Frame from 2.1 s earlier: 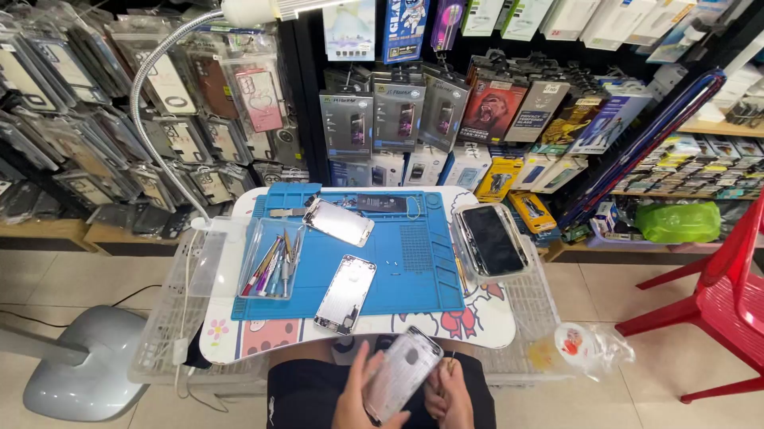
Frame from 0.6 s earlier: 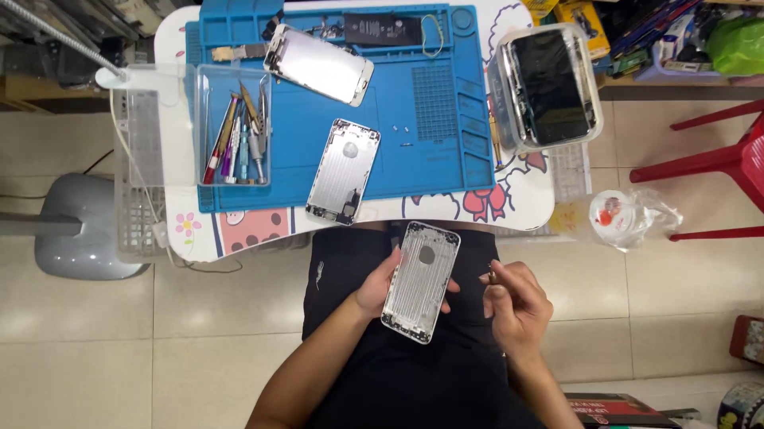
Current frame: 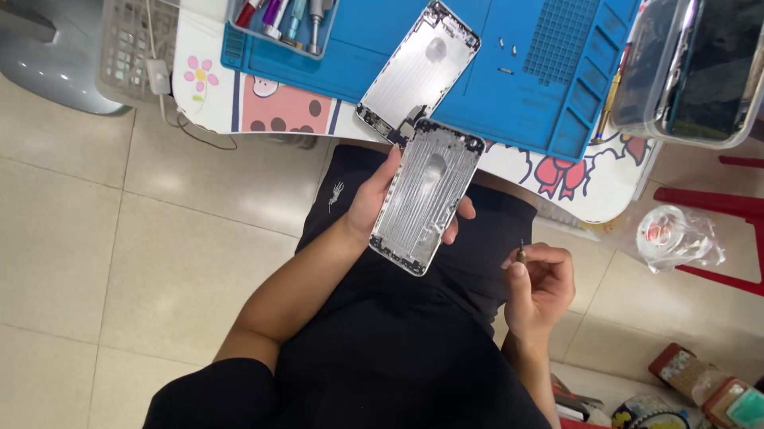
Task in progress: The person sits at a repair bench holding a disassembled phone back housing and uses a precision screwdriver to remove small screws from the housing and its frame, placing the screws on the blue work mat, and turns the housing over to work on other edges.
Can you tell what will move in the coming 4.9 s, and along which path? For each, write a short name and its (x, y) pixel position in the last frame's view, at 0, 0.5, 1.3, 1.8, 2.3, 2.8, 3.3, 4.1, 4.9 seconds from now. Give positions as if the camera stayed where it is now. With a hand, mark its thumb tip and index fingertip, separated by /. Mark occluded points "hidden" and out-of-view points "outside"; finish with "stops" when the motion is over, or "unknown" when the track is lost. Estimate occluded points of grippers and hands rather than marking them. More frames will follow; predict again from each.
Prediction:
bare ribbed silver phone housing: (426, 197) (427, 199) (429, 183) (430, 187) (428, 188) (433, 191) (436, 195) (435, 196) (440, 209)
brass precision screwdriver: (522, 256) (408, 221) (405, 210) (405, 212) (410, 218) (415, 225) (423, 226) (422, 224) (530, 169)
left hand: (394, 145)/(463, 167) (401, 161)/(448, 176) (398, 153)/(439, 159) (399, 156)/(433, 157) (397, 158)/(436, 170) (400, 163)/(441, 174) (402, 165)/(440, 176) (404, 164)/(450, 183) (418, 171)/(468, 195)
right hand: (517, 261)/(529, 253) (415, 232)/(415, 214) (407, 221)/(408, 208) (405, 225)/(408, 211) (408, 225)/(408, 207) (409, 237)/(413, 203) (415, 231)/(418, 201) (422, 229)/(420, 207) (538, 177)/(556, 170)

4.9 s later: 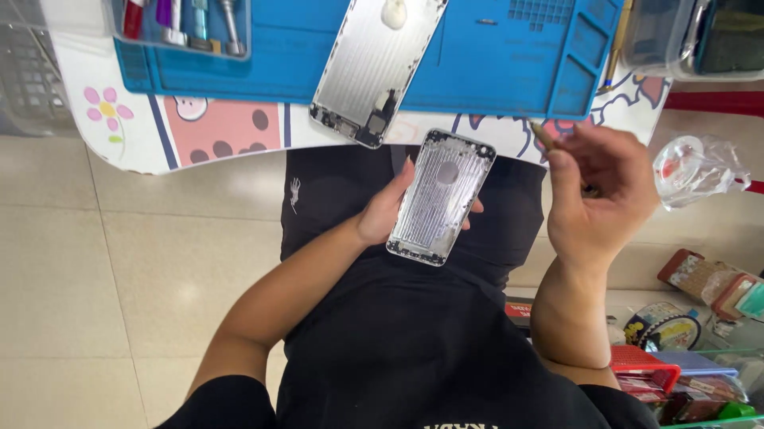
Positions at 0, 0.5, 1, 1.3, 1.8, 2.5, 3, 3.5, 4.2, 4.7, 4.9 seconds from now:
bare ribbed silver phone housing: (441, 197) (443, 198) (444, 201) (445, 203) (442, 190) (447, 194) (446, 193) (448, 190) (454, 227) (453, 218) (452, 215)
brass precision screwdriver: (547, 139) outside outside outside (509, 136) (437, 248) (428, 243) (427, 243) (440, 291) (441, 282) (440, 279)
left hand: (407, 157)/(472, 173) (408, 152)/(475, 175) (408, 153)/(474, 174) (410, 157)/(476, 176) (401, 147)/(468, 161) (407, 158)/(467, 171) (406, 159)/(463, 177) (405, 156)/(471, 167) (399, 197)/(479, 201) (400, 185)/(477, 191) (399, 182)/(476, 187)
right hand: (557, 148)/(581, 137) outside outside outside (512, 151)/(523, 140) (434, 258)/(444, 241) (431, 256)/(438, 240) (428, 260)/(431, 236) (444, 296)/(454, 283) (446, 292)/(449, 269) (442, 300)/(448, 275)

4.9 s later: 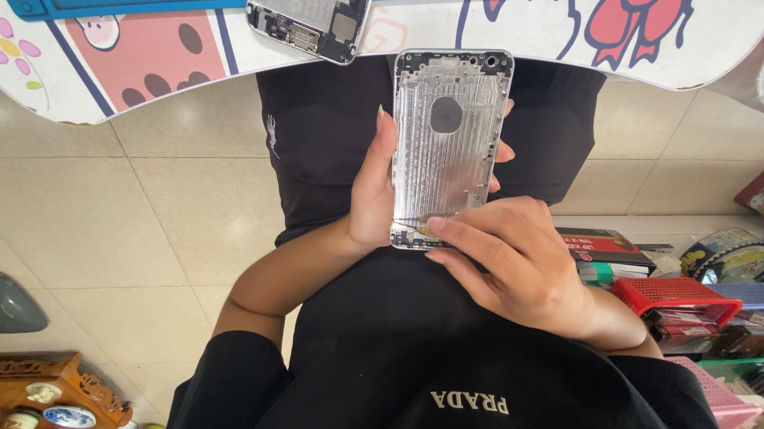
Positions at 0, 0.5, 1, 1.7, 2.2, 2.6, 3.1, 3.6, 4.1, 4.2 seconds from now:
brass precision screwdriver: (430, 230) (435, 226) (429, 229) (444, 229) (437, 228) (489, 210) (525, 190) (531, 185) (538, 180) (544, 177)
tiny metal bracket: hidden hidden hidden hidden hidden (412, 189) (451, 167) (460, 167) hidden hidden
left hand: (376, 107)/(483, 109) (373, 106)/(479, 109) (371, 110)/(474, 107) (372, 110)/(478, 106) (365, 105)/(470, 98) (371, 101)/(474, 101) (436, 161)/(479, 103) (468, 183)/(490, 119) (469, 175)/(495, 139) (473, 171)/(501, 141)
right hand: (434, 255)/(436, 225) (438, 241)/(442, 204) (450, 241)/(438, 221) (450, 241)/(456, 209) (441, 243)/(452, 209) (477, 216)/(498, 180) (505, 193)/(535, 161) (511, 188)/(539, 155) (518, 180)/(545, 150) (523, 178)/(552, 146)

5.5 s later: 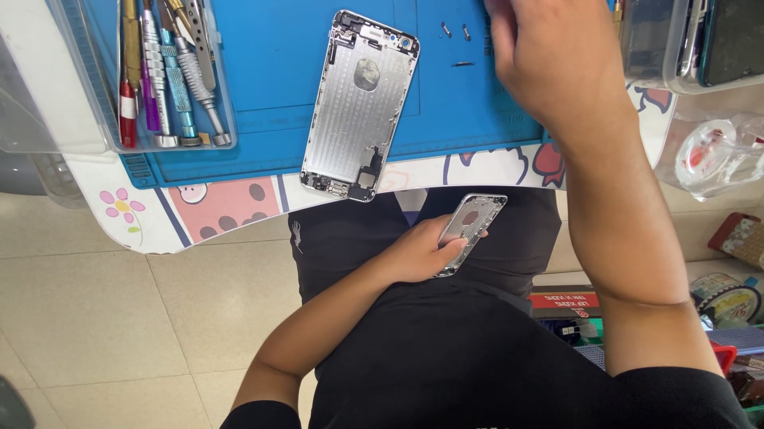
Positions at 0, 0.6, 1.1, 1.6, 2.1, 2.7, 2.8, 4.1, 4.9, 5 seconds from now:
bare ribbed silver phone housing: (468, 231) (459, 238) (452, 241) (457, 248) (457, 252) (451, 253) (453, 256) (126, 107) (128, 189) (128, 189)
brass precision screwdriver: hidden hidden (538, 75) (472, 262) (471, 278) (500, 253) (508, 246) (440, 253) (457, 306) (462, 312)
left hand: (461, 242)/(480, 225) (457, 246)/(478, 229) (455, 246)/(475, 230) (456, 254)/(463, 246) (455, 256)/(462, 243) (454, 261)/(455, 236) (447, 277)/(442, 254) (170, 150)/(80, 105) (461, 376)/(466, 368) (467, 381)/(468, 376)

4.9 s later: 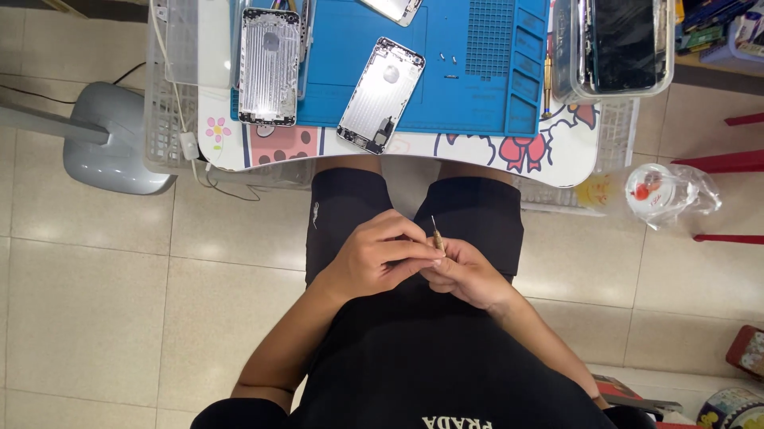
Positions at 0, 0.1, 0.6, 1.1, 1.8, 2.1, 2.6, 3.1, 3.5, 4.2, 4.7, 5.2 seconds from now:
silver phone housing with black components: (381, 95) (381, 95) (381, 95) (381, 95) (379, 107) (388, 142) (448, 267) (445, 279) (440, 274) (443, 280) (454, 284) (449, 254)
brass precision screwdriver: (438, 241) (442, 244) (462, 255) (459, 237) (473, 212) (483, 216) (507, 258) (465, 274) (447, 262) (451, 264) (495, 257) (528, 250)
tiny metal bracket: hidden hidden (432, 263) (436, 241) (452, 216) (462, 221) (451, 250) (443, 274) (432, 262) (433, 264) (437, 264) (417, 234)
left hand: (433, 263)/(437, 250) (438, 269)/(438, 258) (433, 267)/(424, 259) (434, 246)/(428, 232) (387, 159)/(342, 78) (383, 196)/(351, 112) (429, 299)/(449, 236) (439, 313)/(456, 239) (443, 302)/(449, 234) (433, 266)/(438, 262) (430, 262)/(434, 264) (412, 233)/(421, 231)
right hand: (435, 254)/(428, 264) (439, 260)/(430, 270) (436, 264)/(432, 263) (441, 245)/(441, 248) (457, 218)/(457, 219) (463, 218)/(464, 219) (489, 257)/(493, 257) (452, 274)/(454, 271) (437, 265)/(440, 258) (443, 265)/(448, 263) (478, 257)/(483, 257) (522, 262)/(514, 264)

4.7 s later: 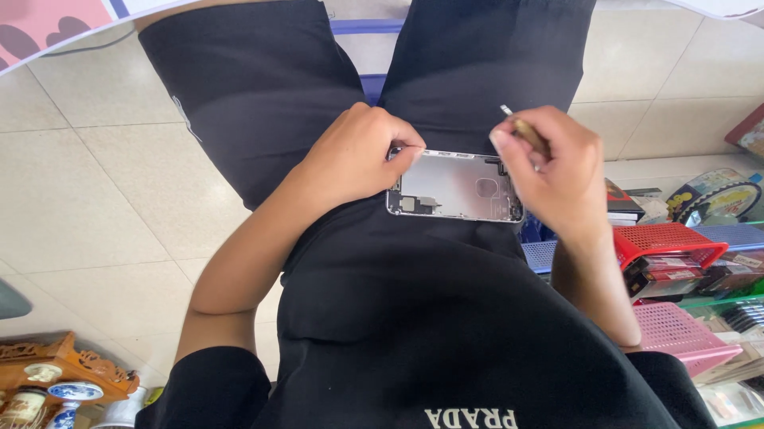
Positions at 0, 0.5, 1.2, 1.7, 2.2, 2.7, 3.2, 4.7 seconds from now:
silver phone housing with black components: (455, 186) (448, 176) (450, 144) (454, 132) (456, 123) (460, 120) (465, 131) (465, 133)
brass precision screwdriver: (529, 135) (614, 157) outside outside outside outside outside outside
tiny metal bracket: (426, 151) (384, 129) (329, 117) (339, 114) (350, 101) (354, 103) (350, 116) (341, 120)
left hand: (416, 151)/(422, 152) (374, 129)/(392, 118) (305, 118)/(346, 91) (313, 120)/(347, 91) (336, 110)/(355, 86) (327, 110)/(354, 85) (324, 121)/(353, 99) (318, 124)/(360, 102)
right hand: (499, 137)/(506, 134) (600, 193)/(573, 172) (666, 201)/(588, 43) (640, 182)/(595, 45) (615, 157)/(592, 48) (607, 158)/(588, 51) (593, 181)/(594, 48) (584, 182)/(588, 57)

